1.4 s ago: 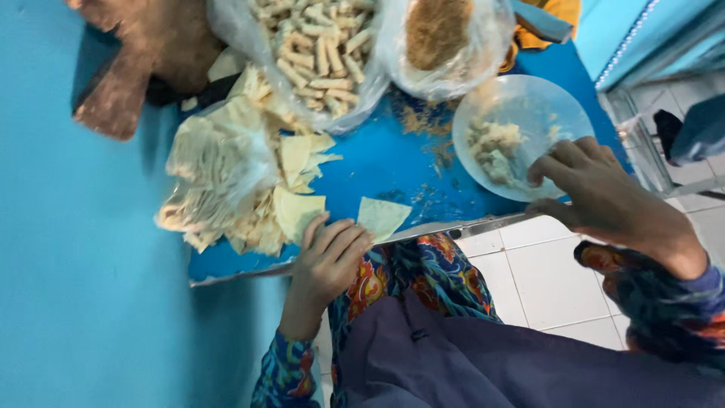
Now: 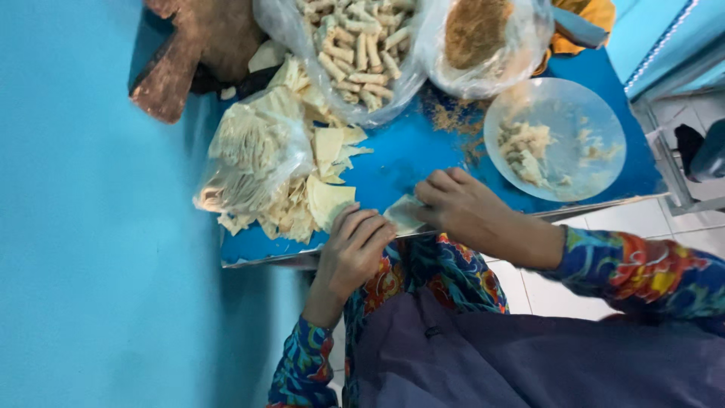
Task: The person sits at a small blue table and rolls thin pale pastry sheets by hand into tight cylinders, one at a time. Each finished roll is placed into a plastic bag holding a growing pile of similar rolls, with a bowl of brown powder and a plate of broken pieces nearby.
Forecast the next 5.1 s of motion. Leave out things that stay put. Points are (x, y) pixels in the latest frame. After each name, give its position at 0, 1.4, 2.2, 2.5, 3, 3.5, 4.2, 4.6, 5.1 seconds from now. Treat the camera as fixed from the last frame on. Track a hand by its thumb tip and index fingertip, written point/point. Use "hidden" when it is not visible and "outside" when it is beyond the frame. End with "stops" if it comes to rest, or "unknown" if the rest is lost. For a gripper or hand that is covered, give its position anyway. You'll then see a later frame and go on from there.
pale pastry sheet: (404, 214) (398, 218) (399, 210) (402, 213) (398, 211) (393, 207) (391, 208) (391, 200) (381, 183)
left hand: (387, 233)/(392, 226) (393, 235)/(391, 229) (384, 233)/(384, 232) (384, 238)/(387, 229) (394, 238)/(398, 229) (393, 227)/(396, 214) (384, 198)/(386, 198) (388, 211)/(385, 209) (396, 205)/(371, 169)
right hand: (435, 218)/(409, 207) (401, 218)/(401, 202) (438, 226)/(421, 213) (431, 230)/(418, 218) (422, 230)/(406, 202) (409, 216)/(381, 184) (404, 202)/(373, 165) (401, 213)/(392, 185) (409, 212)/(383, 175)

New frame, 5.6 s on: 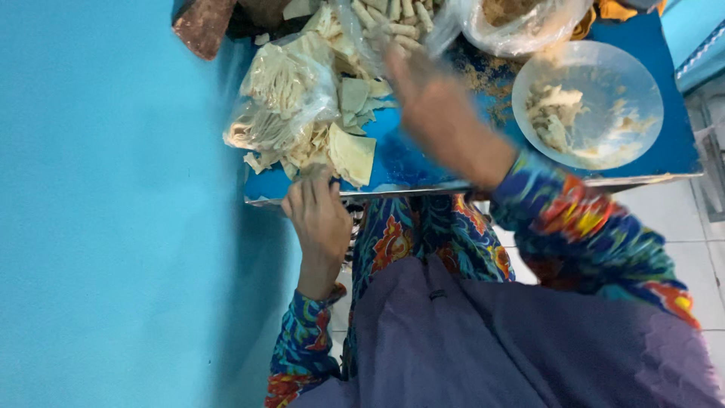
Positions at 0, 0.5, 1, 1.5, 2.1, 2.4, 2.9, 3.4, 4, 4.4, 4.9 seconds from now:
pale pastry sheet: (352, 154) (348, 149) (348, 148) (416, 168) (427, 171) stops
left hand: (338, 186)/(328, 166) (353, 185)/(353, 171) (351, 191)/(353, 167) (381, 193)/(373, 172) (412, 198)/(418, 176) (413, 198)/(420, 176) (413, 199)/(420, 177) (415, 196)/(422, 175) (415, 198)/(417, 183) stops
right hand: (408, 99)/(381, 40) (365, 151)/(359, 119) (366, 142)/(363, 109) (443, 177)/(425, 141) (529, 164)/(507, 132) (598, 186)/(585, 136) (584, 183)/(570, 162) (597, 176)/(595, 156) (439, 175)/(415, 151) (454, 159)/(434, 146) (358, 83)/(343, 63)

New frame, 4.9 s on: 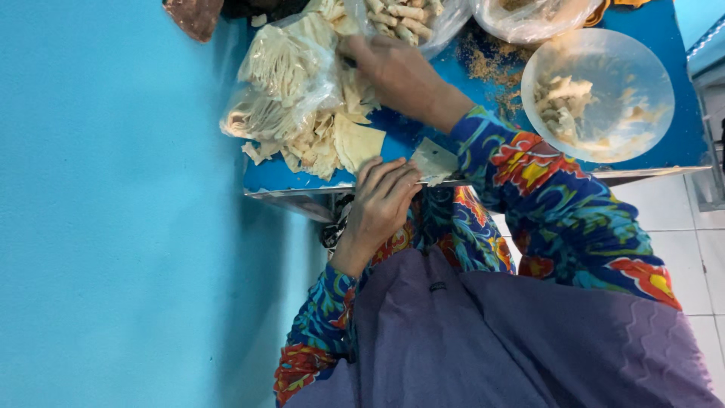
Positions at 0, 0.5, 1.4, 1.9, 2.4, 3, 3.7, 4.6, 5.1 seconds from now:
torn pastry scrap: (355, 79) (396, 78) (402, 109) (404, 134) (412, 131) (447, 130) hidden hidden hidden
left hand: (418, 187)/(417, 174) (413, 182)/(414, 167) (392, 173)/(406, 153) (404, 135)/(400, 128) (407, 134)/(411, 128) (371, 81)/(363, 75) (419, 185)/(417, 173) (418, 186)/(428, 175) (418, 185)/(426, 175)
right hand: (361, 70)/(346, 47) (410, 58)/(399, 42) (416, 103)/(404, 64) (423, 135)/(418, 66) (420, 144)/(407, 85) (446, 131)/(454, 64) (447, 188)/(432, 145) (482, 220)/(443, 185) unknown

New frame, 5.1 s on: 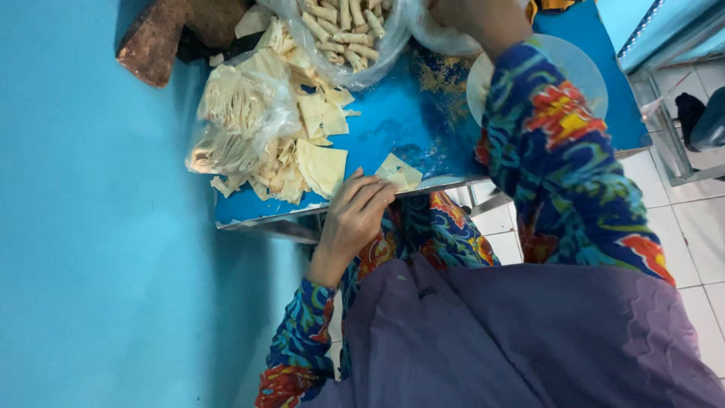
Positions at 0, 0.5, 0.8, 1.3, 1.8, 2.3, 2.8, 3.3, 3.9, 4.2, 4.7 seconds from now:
left hand: (388, 197)/(394, 186) (389, 199)/(388, 193) (388, 200)/(386, 194) (384, 198)/(379, 189) (388, 196)/(371, 185) (386, 195)/(384, 179) (382, 196)/(381, 178) (381, 199)/(376, 181) (379, 174)/(382, 173) (382, 186)/(383, 178) (384, 168)/(380, 171)

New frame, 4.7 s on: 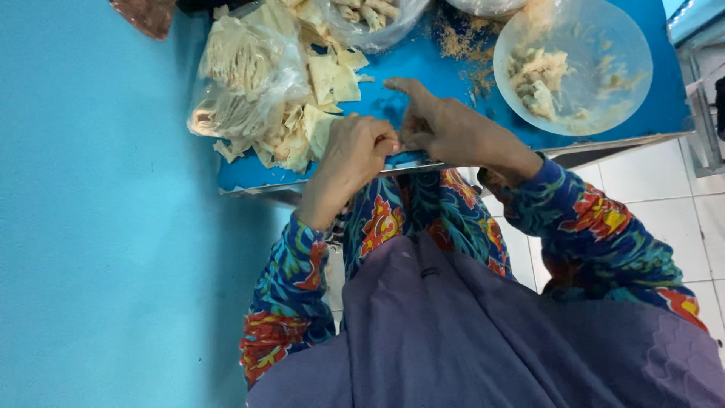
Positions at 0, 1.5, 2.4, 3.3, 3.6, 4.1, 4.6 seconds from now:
pale pastry sheet: (319, 129) (319, 129) (327, 127) (411, 143) stops
left hand: (397, 139)/(392, 143) (352, 180)/(338, 160) (338, 166)/(335, 145) (401, 172)/(397, 163) (400, 171)/(397, 162) (401, 173)/(402, 158) (402, 172)/(403, 157)
right hand: (410, 142)/(389, 82) (406, 79)/(376, 10) (356, 117)/(346, 62) (555, 133)/(545, 86) (570, 143)/(562, 111) (447, 142)/(422, 124) (422, 144)/(399, 120)

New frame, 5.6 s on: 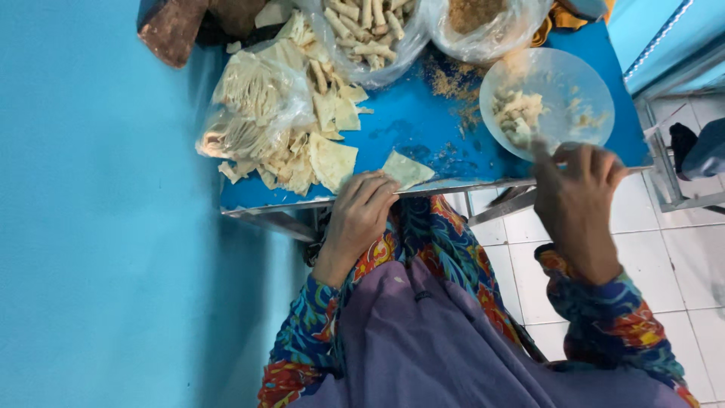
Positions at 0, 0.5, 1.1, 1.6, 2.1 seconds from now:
orange cloth: (569, 17) (569, 17) (569, 17) outside outside
left hand: (396, 197)/(396, 184) (396, 194)/(395, 182) (394, 193)/(390, 181) (389, 196)/(384, 177) (387, 199)/(383, 177)
right hand: (542, 173)/(536, 146) (542, 171)/(532, 159) (565, 157)/(562, 145) (544, 6)/outside outside

